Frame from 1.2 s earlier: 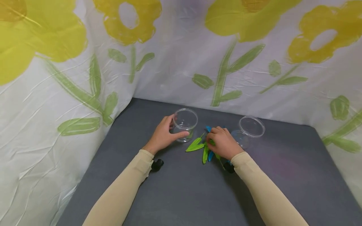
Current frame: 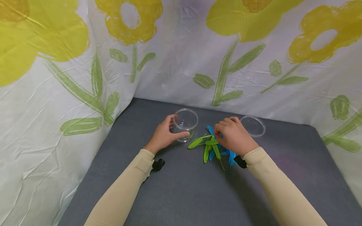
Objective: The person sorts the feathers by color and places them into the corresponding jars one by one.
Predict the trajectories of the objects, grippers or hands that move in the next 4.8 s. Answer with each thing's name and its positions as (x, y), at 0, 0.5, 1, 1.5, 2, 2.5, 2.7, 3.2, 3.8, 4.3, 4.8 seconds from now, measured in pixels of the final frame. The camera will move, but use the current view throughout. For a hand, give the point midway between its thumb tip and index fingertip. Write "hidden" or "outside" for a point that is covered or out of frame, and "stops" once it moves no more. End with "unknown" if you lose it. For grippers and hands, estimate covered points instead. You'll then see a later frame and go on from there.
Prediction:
green feather: (207, 137) (208, 119) (194, 119) (186, 121) (181, 129) stops
right hand: (214, 136) (219, 119) (206, 115) (195, 117) (189, 120) (196, 117) (202, 119) (200, 133) (201, 137) (201, 138) (207, 131)

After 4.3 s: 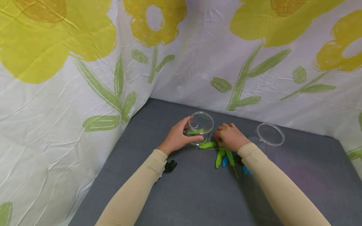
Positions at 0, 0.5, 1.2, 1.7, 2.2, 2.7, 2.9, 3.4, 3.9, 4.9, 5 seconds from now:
green feather: (208, 145) (211, 140) (227, 118) (210, 121) (202, 123) (197, 132) stops
green feather: (228, 148) (228, 148) (228, 148) (228, 148) (228, 148) (228, 148) (228, 148) (228, 148) (228, 144) (227, 135) (228, 133)
right hand: (216, 142) (222, 136) (240, 119) (223, 118) (212, 119) (205, 120) (208, 117) (215, 127) (212, 148) (216, 136) (217, 132)

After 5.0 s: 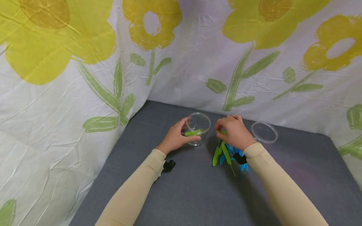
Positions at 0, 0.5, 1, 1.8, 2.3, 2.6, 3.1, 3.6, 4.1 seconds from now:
green feather: (223, 131) (219, 122) (204, 111) (196, 121) (195, 129) stops
right hand: (213, 131) (207, 120) (191, 110) (184, 121) (190, 123) (195, 122) (208, 126) (221, 148) (229, 167)

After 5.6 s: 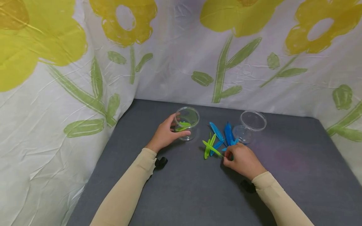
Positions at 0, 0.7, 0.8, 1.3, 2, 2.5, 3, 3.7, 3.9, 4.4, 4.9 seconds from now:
green feather: (212, 148) (210, 139) (209, 136) (206, 127) (201, 117) (194, 119) (184, 126) stops
right hand: (222, 159) (223, 149) (223, 146) (221, 132) (216, 118) (203, 118) (195, 119) (204, 135) (204, 142) (204, 150) (205, 150)

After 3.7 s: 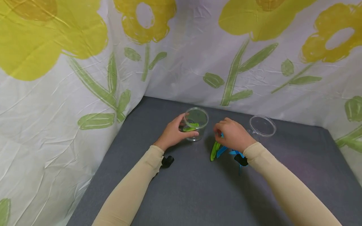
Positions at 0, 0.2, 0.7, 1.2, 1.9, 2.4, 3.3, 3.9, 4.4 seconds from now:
green feather: (218, 146) (218, 145) (217, 142) (217, 139) (216, 147) (220, 140) (211, 125) (205, 115) (198, 124)
right hand: (213, 136) (212, 144) (212, 152) (212, 152) (211, 150) (211, 141) (200, 117) (194, 111) (193, 116)

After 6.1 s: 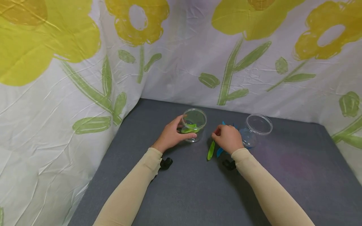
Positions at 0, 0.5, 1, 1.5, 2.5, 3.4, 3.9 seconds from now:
green feather: (211, 151) (211, 151) (221, 155) (220, 154) (212, 127) (195, 112) (190, 117)
right hand: (210, 134) (212, 141) (210, 144) (206, 141) (207, 114) (193, 100) (189, 107)

